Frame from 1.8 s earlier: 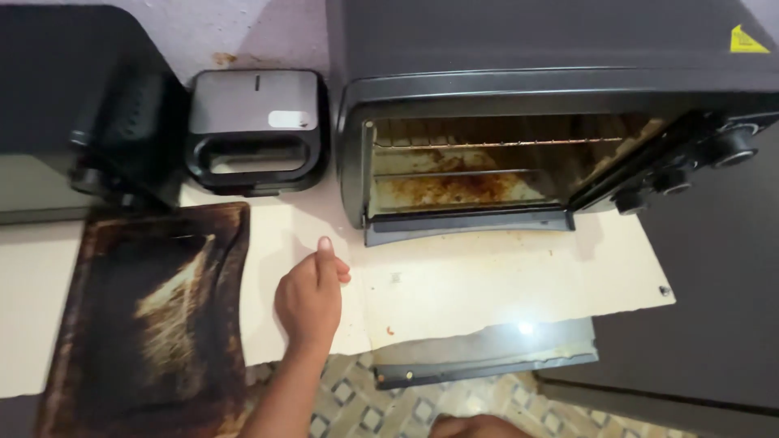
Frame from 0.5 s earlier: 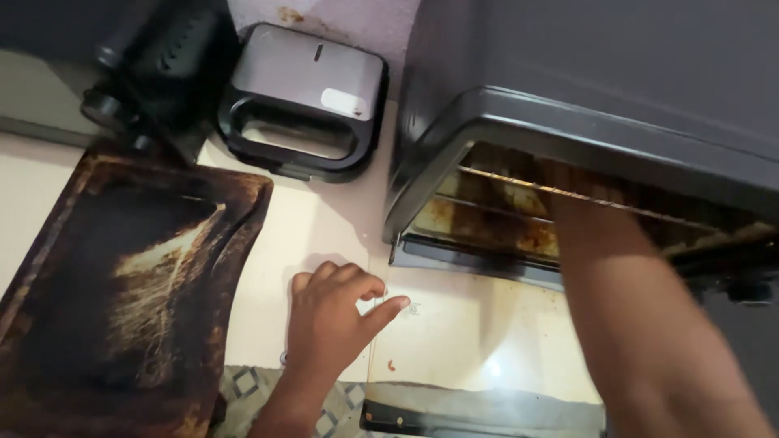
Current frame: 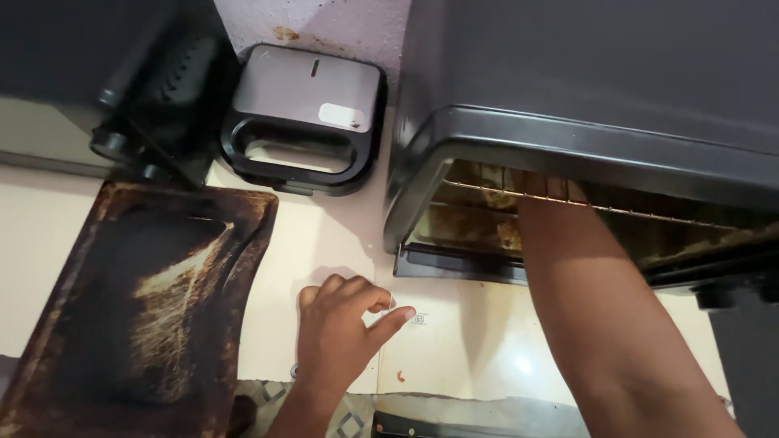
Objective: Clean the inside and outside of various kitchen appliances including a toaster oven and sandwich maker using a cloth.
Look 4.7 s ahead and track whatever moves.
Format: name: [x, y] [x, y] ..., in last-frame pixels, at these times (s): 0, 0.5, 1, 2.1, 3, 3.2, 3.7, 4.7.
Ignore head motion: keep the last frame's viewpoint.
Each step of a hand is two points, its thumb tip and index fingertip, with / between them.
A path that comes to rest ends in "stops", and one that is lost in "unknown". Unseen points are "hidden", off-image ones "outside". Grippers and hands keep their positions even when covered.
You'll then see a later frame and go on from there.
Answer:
grey checked cloth: hidden [538, 203] [464, 204] [455, 251] [442, 261] [489, 258] [489, 256] [609, 266]
left hand: [409, 313]/[385, 312] [408, 317]/[384, 316] [407, 322]/[383, 320] [410, 323]/[389, 321] [411, 321]/[390, 320] [412, 322]/[390, 321] [394, 309]/[386, 313] [371, 306]/[376, 296]
right hand: [526, 143]/[532, 124] [467, 160]/[480, 137] [453, 164]/[464, 142] [436, 291]/[443, 222] [429, 223]/[430, 200] [503, 213]/[506, 194] [490, 285]/[490, 248] [580, 302]/[584, 290]

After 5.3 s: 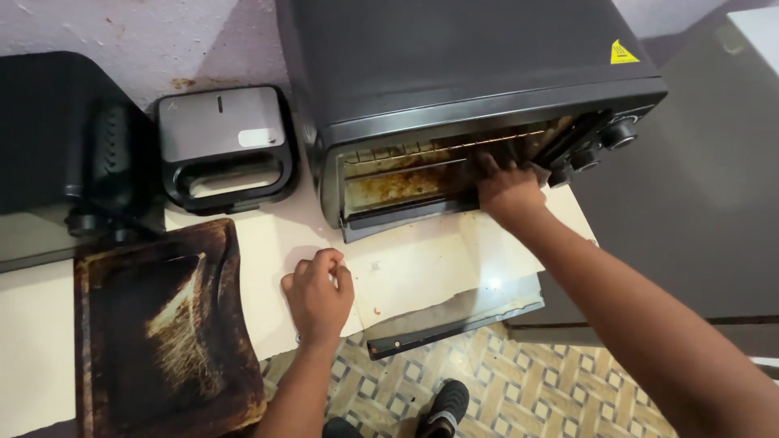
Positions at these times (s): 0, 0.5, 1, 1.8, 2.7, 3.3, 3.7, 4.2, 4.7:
grey checked cloth: [502, 164] [488, 159] [492, 194] [478, 188] [444, 239] [426, 307] [602, 280] [541, 212] [472, 214]
left hand: [341, 265]/[340, 257] [357, 264]/[346, 262] [361, 265]/[348, 269] [362, 264]/[349, 272] [321, 258]/[318, 239] [347, 267]/[337, 261] [352, 263]/[344, 261] [348, 259]/[337, 262] [337, 260]/[333, 253]
right hand: [492, 186]/[486, 178] [469, 175]/[463, 148] [466, 158]/[462, 145] [469, 193]/[444, 172] [420, 271]/[411, 239] [435, 353]/[421, 311] [592, 293]/[586, 279] [553, 232]/[549, 218] [473, 254]/[456, 222]

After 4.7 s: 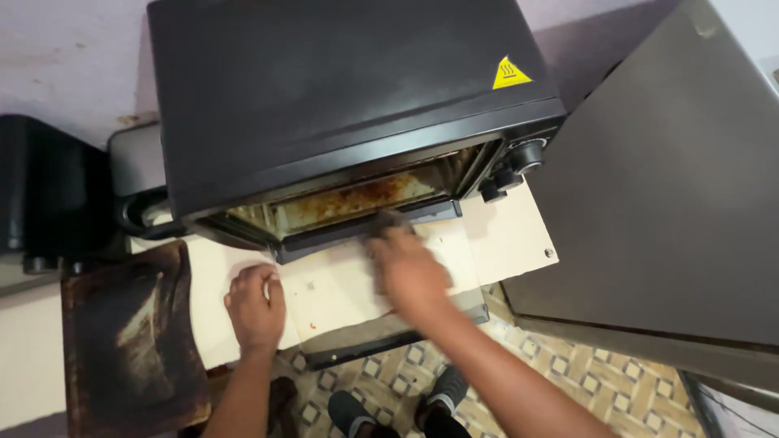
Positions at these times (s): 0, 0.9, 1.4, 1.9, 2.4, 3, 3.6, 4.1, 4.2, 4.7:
grey checked cloth: [392, 237] [469, 275] [328, 232] [413, 377] [300, 244] [432, 212] [323, 422] outside outside [412, 377]
burnt baking tray: [131, 347] [131, 347] [131, 347] [131, 347] [131, 347] [131, 347] [108, 418] [260, 381] [296, 376] [369, 298]
left hand: [274, 278]/[272, 272] [292, 279]/[269, 273] [275, 280]/[262, 274] [259, 278]/[255, 285] [275, 344]/[260, 324] outside/[199, 411] outside outside/[242, 431] [250, 414]/[270, 397] [302, 325]/[315, 312]
right hand: [389, 279]/[376, 245] [451, 263]/[449, 246] [323, 251]/[323, 226] [392, 358]/[393, 351] [293, 281]/[286, 242] [446, 218]/[441, 190] [297, 384]/[303, 395] [322, 409]/[321, 424] [356, 405]/[342, 420] [420, 326]/[405, 334]

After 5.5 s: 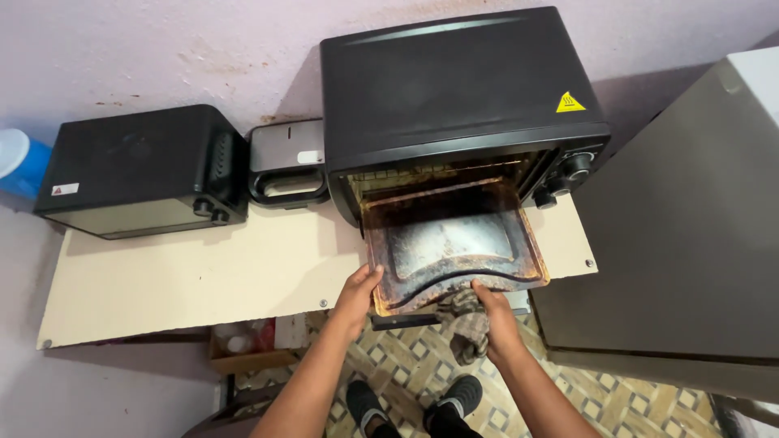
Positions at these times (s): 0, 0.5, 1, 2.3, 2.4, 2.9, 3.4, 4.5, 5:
grey checked cloth: [466, 326] [451, 325] [442, 252] [391, 257] [388, 260] [507, 244] [373, 321] [620, 155] [341, 295]
burnt baking tray: [453, 246] [449, 244] [440, 203] [435, 183] [435, 183] [435, 183] [435, 183] hidden hidden
large toaster oven's glass door: [448, 282] [448, 282] [448, 282] [448, 282] [448, 282] [442, 268] [444, 264] [436, 188] [436, 188]
left hand: [379, 271]/[389, 268] [371, 261]/[374, 259] [375, 283]/[362, 266] [379, 352]/[383, 357] [396, 359]/[389, 347] [402, 330]/[409, 327] [391, 341]/[398, 329] [353, 263]/[344, 255] [266, 267]/[259, 258]
right hand: [477, 284]/[459, 298] [469, 287]/[449, 297] [458, 219]/[445, 230] [388, 276]/[378, 247] [400, 283]/[386, 261] [517, 255]/[513, 229] [397, 331]/[384, 301] [627, 116]/[620, 118] [343, 311]/[342, 270]

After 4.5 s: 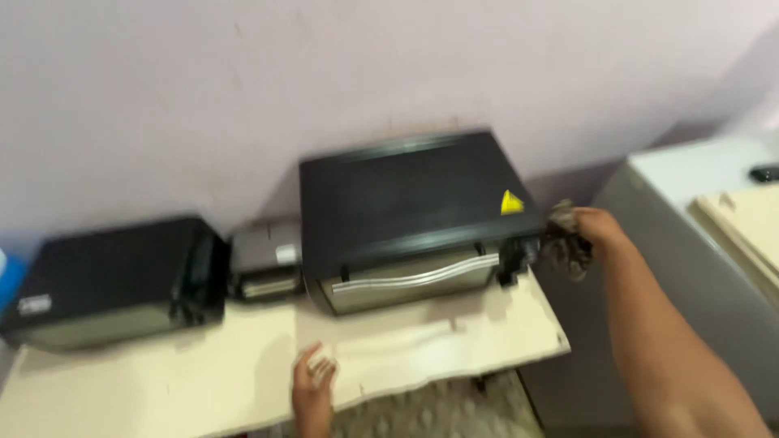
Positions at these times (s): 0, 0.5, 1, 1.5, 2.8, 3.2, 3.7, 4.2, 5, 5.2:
grey checked cloth: [567, 241] [320, 405] [311, 341] [540, 367] [521, 257] [489, 205] [437, 265] [376, 335] [240, 334] [112, 437]
left hand: [332, 364]/[323, 355] [241, 380]/[235, 370] [280, 393]/[256, 364] [316, 404]/[298, 368] [508, 379]/[467, 313] [506, 386]/[463, 320] [502, 383]/[468, 321] outside/[301, 434] outside outside
right hand: [565, 208]/[560, 210] [323, 423]/[320, 376] [323, 382]/[320, 362] [535, 375]/[535, 357] [520, 286]/[511, 268] [505, 217]/[501, 211] [516, 293]/[524, 276] [357, 357]/[362, 342] [230, 364]/[249, 333] outside

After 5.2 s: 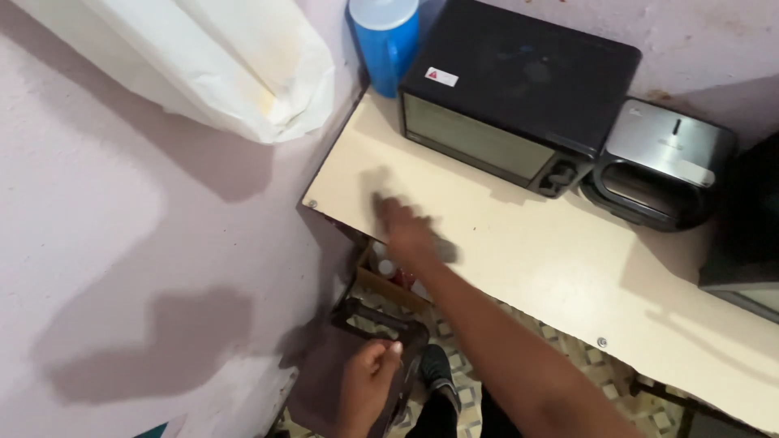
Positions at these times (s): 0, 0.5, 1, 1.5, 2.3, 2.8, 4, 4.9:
grey checked cloth: [414, 231] [395, 148] [333, 226] [572, 363] [699, 409] [666, 352] [649, 156] [633, 176]
silver and black sandwich maker lid: [663, 158] [663, 158] [663, 158] [663, 158] [653, 155] [763, 125] [764, 56] [753, 67]
right hand: [390, 238]/[390, 214] [379, 169]/[378, 139] [358, 267]/[335, 252] [581, 356]/[563, 330] [732, 416]/[711, 389] [672, 349]/[657, 319] [657, 141]/[658, 124] [665, 181]/[662, 164]

